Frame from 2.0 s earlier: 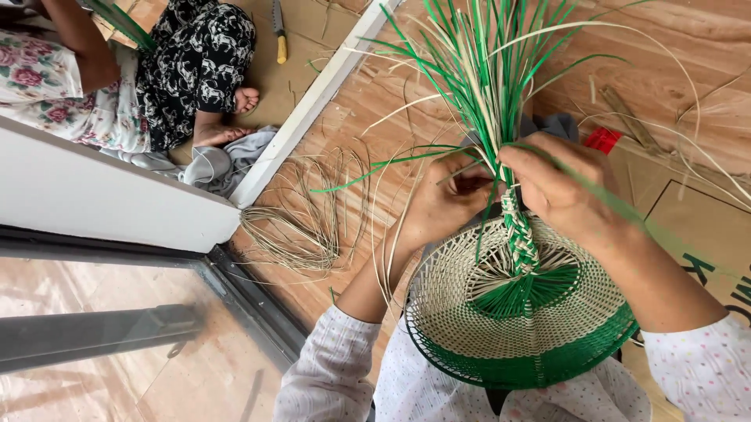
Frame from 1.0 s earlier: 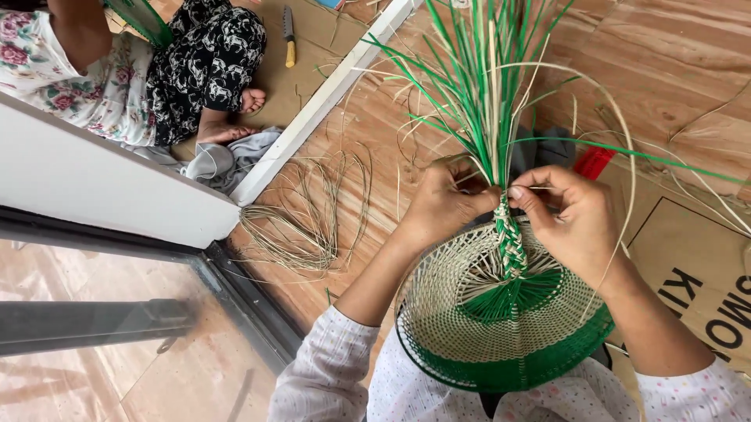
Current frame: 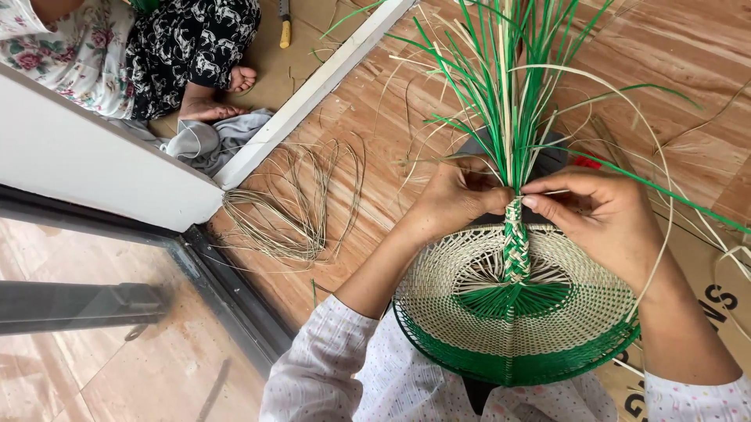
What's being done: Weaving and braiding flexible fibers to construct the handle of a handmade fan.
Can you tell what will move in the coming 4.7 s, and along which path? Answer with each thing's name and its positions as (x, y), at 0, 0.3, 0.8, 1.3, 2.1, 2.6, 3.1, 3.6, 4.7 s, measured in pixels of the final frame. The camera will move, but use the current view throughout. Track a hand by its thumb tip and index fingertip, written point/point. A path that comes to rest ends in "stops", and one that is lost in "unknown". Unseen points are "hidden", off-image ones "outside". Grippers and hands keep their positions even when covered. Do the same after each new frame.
green and cream woven fan: (515, 280) (524, 284) (563, 291) (544, 287) (523, 285) (535, 297) (539, 302) (532, 297) (531, 280)
left hand: (512, 199)/(506, 191) (528, 197)/(527, 174) (576, 205)/(562, 176) (551, 207)/(548, 166) (532, 206)/(528, 182) (553, 227)/(564, 176) (561, 228)/(565, 184) (543, 224)/(538, 196) (530, 197)/(531, 196)
right hand: (529, 203)/(524, 190) (543, 203)/(540, 201) (588, 213)/(585, 216) (567, 205)/(563, 209) (555, 205)/(553, 204) (595, 201)/(590, 189) (611, 179)/(621, 177) (620, 232)/(621, 225) (583, 168)/(583, 151)

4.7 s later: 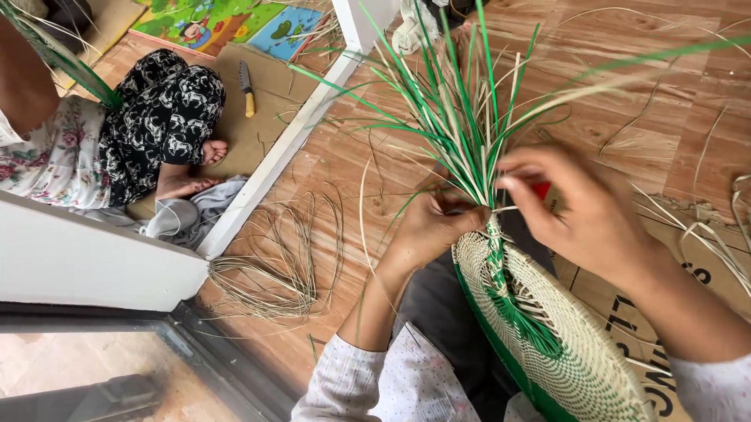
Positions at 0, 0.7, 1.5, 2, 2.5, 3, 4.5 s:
green and cream woven fan: (501, 291) (500, 290) (478, 283) (462, 290) (461, 292) (463, 293) (470, 292)
left hand: (487, 214)/(488, 213) (489, 219)/(469, 202) (449, 189)/(429, 174) (443, 212)/(415, 185) (443, 224)/(420, 190) (449, 220)/(423, 190) (454, 219)/(452, 222)
right hand: (515, 183)/(511, 169) (503, 220)/(501, 210) (463, 203)/(463, 198) (458, 204)/(456, 201) (458, 208)/(456, 205) (454, 198)/(440, 193) (485, 227)/(474, 219)

